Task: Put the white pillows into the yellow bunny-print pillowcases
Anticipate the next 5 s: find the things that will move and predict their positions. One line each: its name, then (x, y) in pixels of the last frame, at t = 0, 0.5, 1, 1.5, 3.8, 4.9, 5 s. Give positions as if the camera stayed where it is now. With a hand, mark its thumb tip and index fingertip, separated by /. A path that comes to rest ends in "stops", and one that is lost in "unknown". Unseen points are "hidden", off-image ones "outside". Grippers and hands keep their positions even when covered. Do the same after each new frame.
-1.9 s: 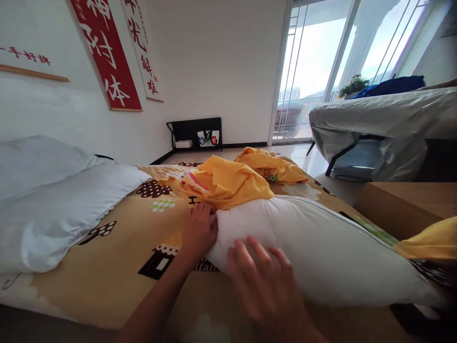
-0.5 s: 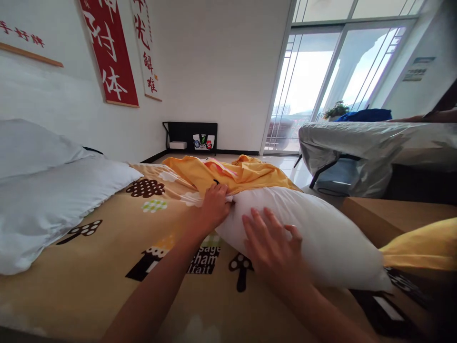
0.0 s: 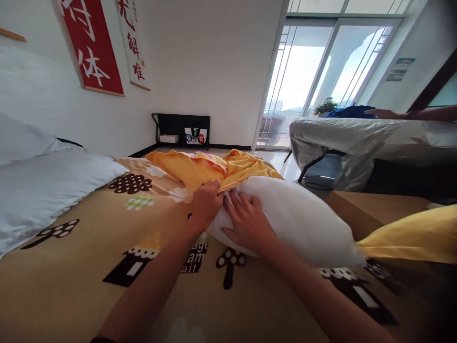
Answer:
white pillow: (286, 221) (288, 220) (274, 232) (256, 225) hidden hidden (161, 259)
yellow bunny-print pillowcase: (211, 170) (215, 173) (207, 181) (185, 193) (170, 180) (160, 193) (157, 190)
left hand: (218, 189)/(219, 191) (213, 197)/(213, 201) (203, 208)/(209, 208) (191, 212)/(188, 212) (121, 196)/(116, 211) (181, 220)/(171, 223) (180, 213)/(174, 215)
right hand: (224, 226)/(225, 198) (221, 226)/(221, 199) (256, 234)/(263, 199) (203, 244)/(202, 218) unknown

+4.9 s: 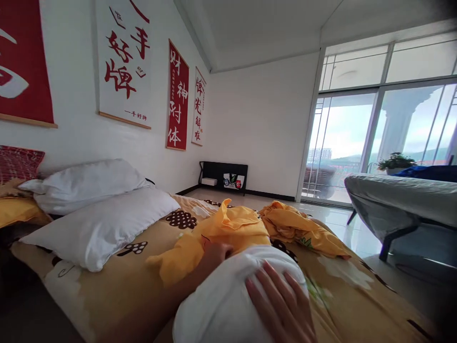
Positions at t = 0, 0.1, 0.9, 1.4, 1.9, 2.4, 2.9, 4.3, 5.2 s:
white pillow: hidden (234, 286) (242, 295) (248, 287) (250, 277) (235, 279) (247, 263) (272, 294) (260, 266)
yellow bunny-print pillowcase: (221, 233) (220, 231) (233, 233) (229, 233) (229, 230) (217, 225) hidden (260, 233) (244, 220)
left hand: (237, 262)/(228, 263) (237, 256)/(230, 256) (242, 273)/(243, 261) (236, 261)/(239, 256) (235, 261)/(234, 259) (216, 250)/(210, 266) unknown

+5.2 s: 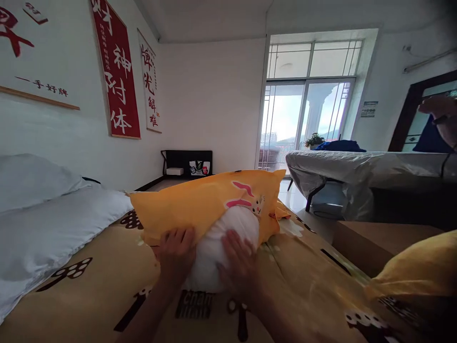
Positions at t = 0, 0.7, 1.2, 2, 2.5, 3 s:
white pillow: (221, 250) (211, 251) (221, 264) (210, 240) (208, 236) (199, 209)
yellow bunny-print pillowcase: (204, 208) (204, 211) (205, 218) (223, 267) (221, 266) (229, 259)
left hand: (191, 232)/(193, 231) (205, 226)/(208, 225) (195, 250)/(202, 248) (161, 236)/(165, 239) (164, 243)/(159, 250) (147, 204)/(148, 210)
right hand: (221, 259)/(220, 237) (203, 242)/(203, 226) (262, 220)/(262, 216) unknown

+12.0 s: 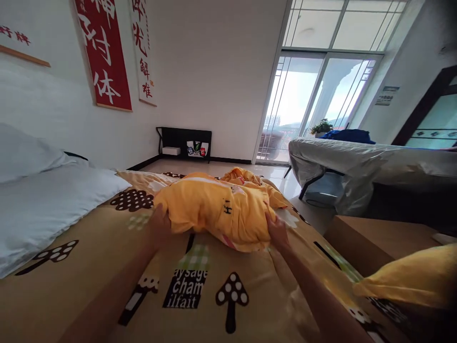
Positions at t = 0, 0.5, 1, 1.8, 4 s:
white pillow: hidden (202, 203) (207, 204) (212, 191) hidden
yellow bunny-print pillowcase: (218, 212) (216, 241) (209, 239) (213, 234) (279, 63)
right hand: (270, 214)/(267, 218) (286, 232)/(285, 228) (235, 218)/(240, 215) (235, 205)/(237, 213) outside

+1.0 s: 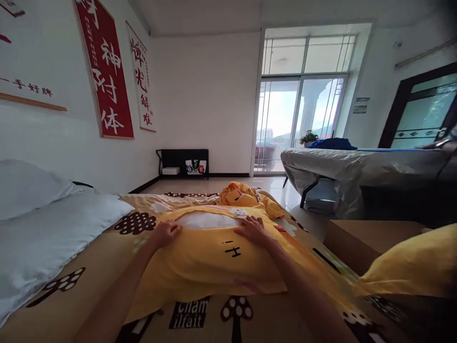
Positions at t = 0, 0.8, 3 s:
white pillow: (207, 221) (210, 208) hidden
yellow bunny-print pillowcase: (211, 255) (214, 249) (244, 114)
left hand: (182, 229)/(179, 235) (180, 205)/(178, 211) (131, 221)/(126, 216)
right hand: (234, 232)/(238, 229) (232, 219)/(235, 227) (357, 88)/(358, 106)

